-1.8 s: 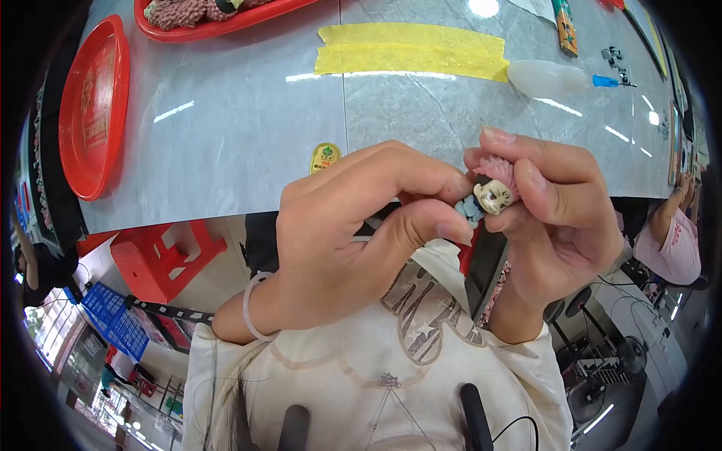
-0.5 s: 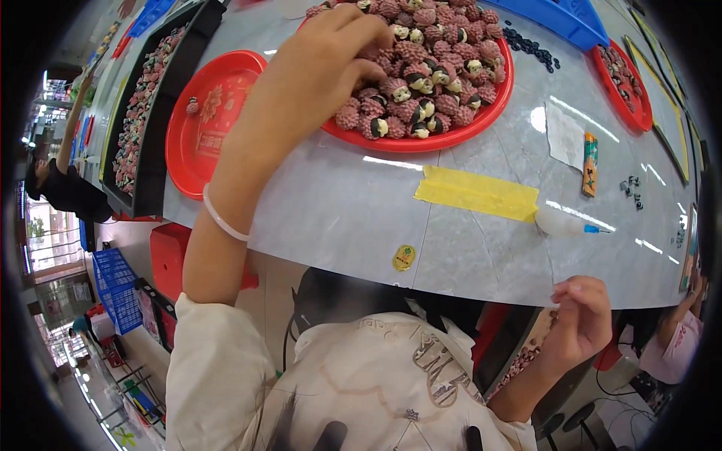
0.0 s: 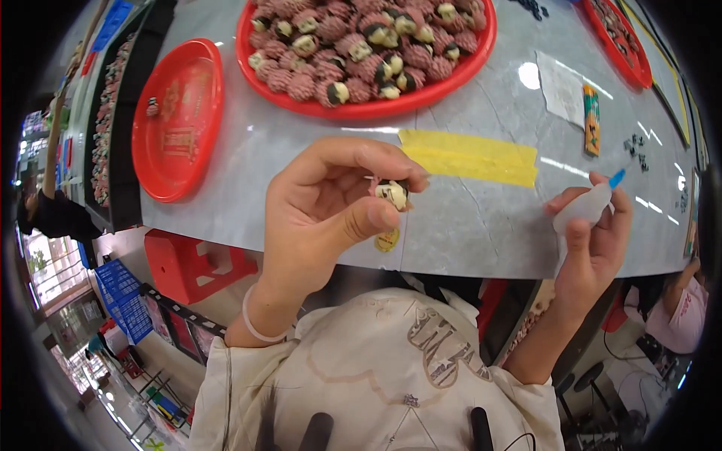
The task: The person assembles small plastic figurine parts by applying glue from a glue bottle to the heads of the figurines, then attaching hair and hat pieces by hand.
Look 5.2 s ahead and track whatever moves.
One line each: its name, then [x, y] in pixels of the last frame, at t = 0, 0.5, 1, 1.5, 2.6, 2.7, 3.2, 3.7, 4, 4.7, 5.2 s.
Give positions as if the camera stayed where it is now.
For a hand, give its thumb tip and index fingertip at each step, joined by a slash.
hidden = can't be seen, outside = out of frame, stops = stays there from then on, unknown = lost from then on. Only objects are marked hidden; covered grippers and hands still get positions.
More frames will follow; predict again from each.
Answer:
pink-haired figurine head: [390, 194] [463, 246] [468, 253] [469, 254] [465, 258] [470, 264] [474, 278] [481, 283] [466, 251] [461, 257] [480, 261]
small blue figurine body: hidden hidden hidden hidden [575, 279] [533, 284] [503, 286] [501, 285] [470, 267] [451, 284] [501, 284]
glue bottle with blue needle tip: [584, 207] [582, 268] [571, 305] [615, 244] [565, 188] stops
left hand: [396, 217]/[395, 165] [473, 262]/[471, 216] [476, 269]/[475, 224] [484, 266]/[477, 221] [498, 262]/[480, 212] [501, 273]/[481, 222] [472, 308]/[466, 251] [482, 308]/[475, 263] [495, 296]/[481, 225] [467, 322]/[457, 217] [470, 312]/[466, 229]
right hand: [581, 220]/[582, 189] [608, 331]/[621, 242] [592, 367]/[631, 287] [621, 274]/[630, 234] [569, 297]/[585, 267] [536, 291]/[563, 263] [498, 300]/[533, 283] [499, 284]/[528, 278] [490, 283]/[503, 275] [499, 291]/[521, 263] [473, 297]/[513, 273]

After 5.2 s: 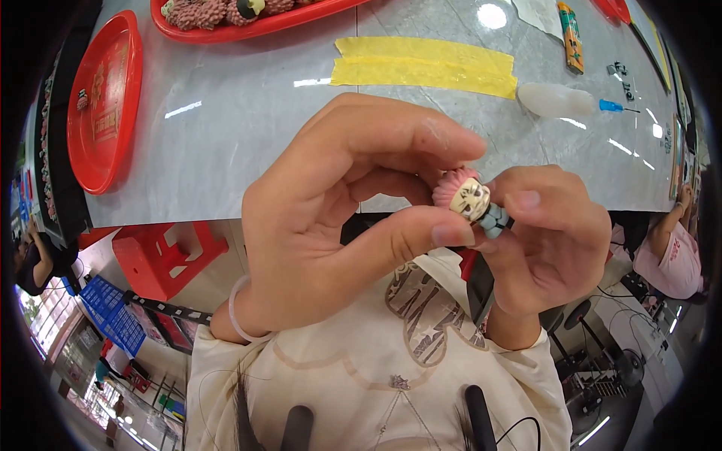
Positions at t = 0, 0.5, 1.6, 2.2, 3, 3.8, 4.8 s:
pink-haired figurine head: [463, 194] [474, 203] [418, 152] [85, 108] stops
small blue figurine body: [494, 220] [498, 209] [385, 177] [82, 118] stops
pink-haired figurine head: hidden hidden hidden hidden outside [464, 187] [464, 186]
glue bottle with blue needle tip: [558, 100] [558, 100] [558, 100] [558, 100] [600, 117] [619, 208] [617, 240]
left hand: [466, 260]/[444, 137] [454, 241]/[450, 168] [291, 188]/[374, 73] outside outside [457, 209]/[460, 130] [464, 205]/[448, 148]
right hand: [465, 239]/[519, 199] [490, 232]/[528, 193] [492, 204]/[527, 171] [547, 187]/[554, 167] [575, 119]/[586, 92] [639, 269]/[641, 171] [627, 328]/[645, 232]

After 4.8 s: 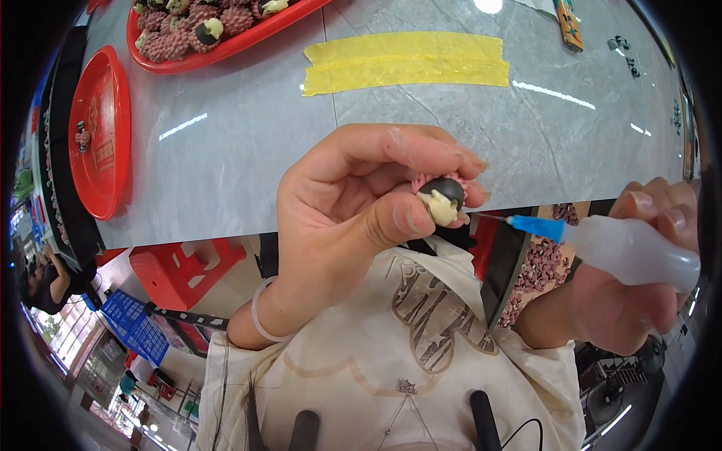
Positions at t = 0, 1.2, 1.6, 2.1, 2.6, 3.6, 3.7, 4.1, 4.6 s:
pink-haired figurine head: [440, 197] [460, 204] [464, 199] [416, 216] [385, 229] [397, 236] [399, 236] [392, 224] [385, 219]
glue bottle with blue needle tip: [626, 250] [567, 109] stops
orange and green lighter: [569, 23] [569, 23] [569, 23] [581, 21] [607, 46] [646, 142] [646, 140] [646, 140] [656, 129]
left hand: [434, 223]/[425, 154] [470, 215]/[435, 172] [447, 228]/[448, 160] [388, 243]/[400, 172] [364, 252]/[381, 183] [370, 250]/[392, 192] [374, 253]/[395, 194] [372, 237]/[387, 184] [365, 233]/[380, 176]
right hand: [637, 345]/[661, 234] [554, 129]/[594, 90] [619, 100]/[626, 68] [587, 35]/[595, 11] [606, 45]/[606, 34] [671, 128]/[642, 161] [671, 126]/[642, 159] [668, 123]/[638, 146] [679, 113]/[642, 121]

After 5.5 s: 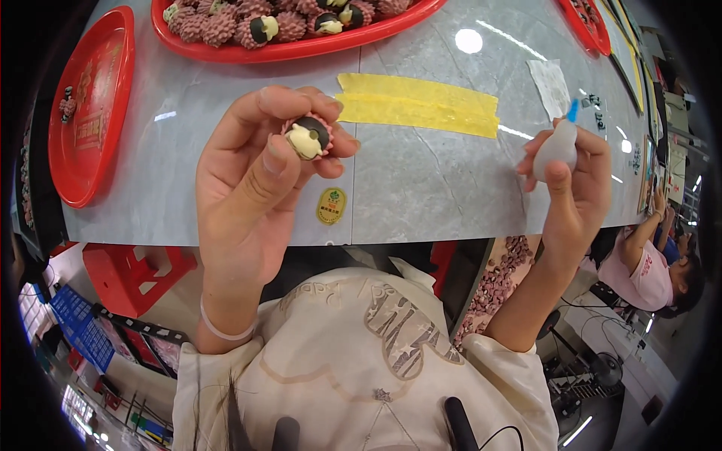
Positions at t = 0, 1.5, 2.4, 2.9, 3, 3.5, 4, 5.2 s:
pink-haired figurine head: [307, 136] [293, 139] [372, 193] [376, 202] [378, 200] [287, 195] [398, 208] [431, 245]
small blue figurine body: hidden hidden hidden hidden hidden hidden [639, 212] [459, 229]
glue bottle with blue needle tip: [556, 152] [577, 132] [558, 159] [560, 139] [558, 134] [552, 136] stops
left hand: [274, 158]/[310, 96] [251, 149]/[285, 88] [353, 222]/[378, 155] [353, 234]/[375, 172] [366, 232]/[380, 172] [332, 219]/[332, 171] [365, 256]/[379, 201] [440, 310]/[425, 229]
right hand: [561, 166]/[552, 130] [604, 145]/[588, 111] [574, 166]/[568, 135] [556, 149]/[569, 122] [550, 138]/[566, 116] [614, 146]/[623, 129] [629, 188]/[625, 169] [468, 308]/[502, 259]

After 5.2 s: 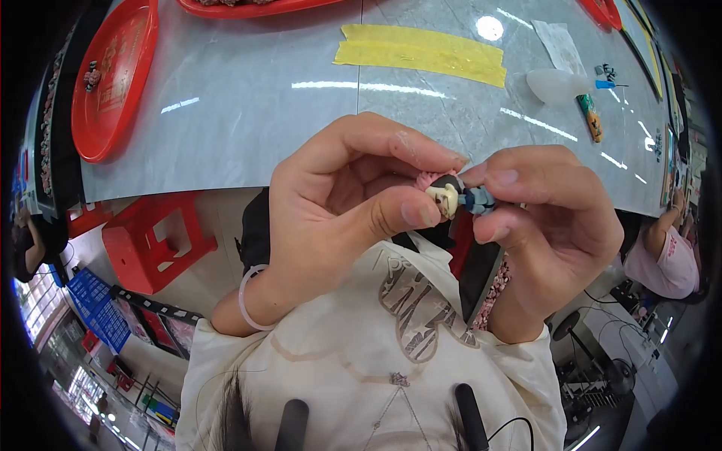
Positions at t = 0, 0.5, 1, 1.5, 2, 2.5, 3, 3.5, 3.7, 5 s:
pink-haired figurine head: [441, 195] [444, 202] [222, 69] [83, 103] stops
small blue figurine body: [477, 201] [468, 207] [267, 141] [84, 113] stops
pink-haired figurine head: hidden hidden hidden hidden hidden [400, 135] [448, 176] [449, 184] [450, 184] [417, 183]
glue bottle with blue needle tip: [558, 86] [558, 86] [558, 86] [558, 86] [558, 86] [605, 138] [606, 171] [605, 203] [607, 200] [565, 75]
left hand: [435, 215]/[422, 146] [433, 227]/[420, 167] [208, 65]/[171, 14] outside outside [419, 124]/[424, 79] [482, 176]/[461, 127] [475, 193]/[456, 135] [482, 190]/[459, 139] [453, 182]/[454, 133]
right hand: [474, 235]/[510, 180] [460, 202]/[487, 199] [503, 225]/[520, 156] [575, 167]/[572, 143] [587, 107]/[600, 82] [614, 160]/[598, 116] [633, 208]/[608, 137] [604, 307]/[617, 197] [603, 304]/[618, 196] [630, 121]/[630, 103]

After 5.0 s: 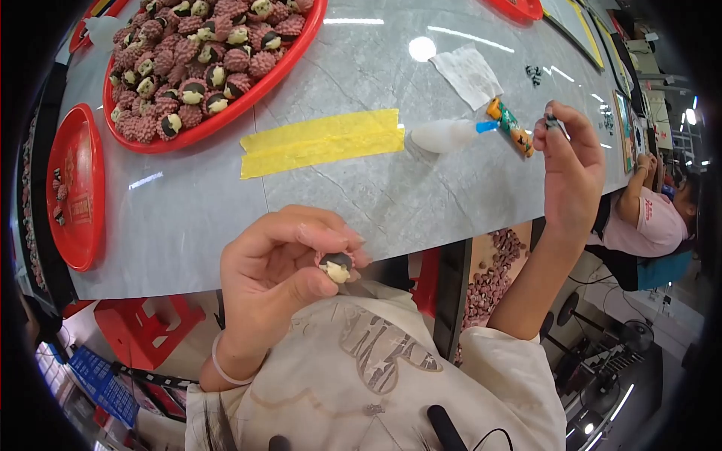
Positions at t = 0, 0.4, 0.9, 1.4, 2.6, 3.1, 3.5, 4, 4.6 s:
pink-haired figurine head: [335, 266] [375, 266] [390, 274] [380, 259] [62, 152] stops
small blue figurine body: [553, 122] [531, 202] [438, 264] [421, 251] [60, 164] stops
pink-haired figurine head: hidden hidden hidden hidden [267, 231] [341, 265] [345, 267] [344, 258] [329, 246]
glue bottle with blue needle tip: [444, 135] [444, 135] [444, 135] [444, 135] [437, 146] [476, 260] [455, 293] [524, 249] [448, 132]
left hand: [334, 288]/[336, 238] [361, 300]/[366, 238] [355, 320]/[355, 255] [375, 320]/[357, 244] [298, 300]/[276, 199] [322, 282]/[341, 228] [329, 282]/[345, 230] [331, 271]/[343, 223] [318, 253]/[317, 222]
right hand: [555, 129]/[554, 107] [535, 225]/[529, 193] [401, 296]/[423, 293] [375, 290]/[391, 279] [451, 156]/[456, 120] [545, 302]/[526, 193] [517, 329]/[529, 221] [566, 278]/[574, 201] [554, 101]/[558, 90]

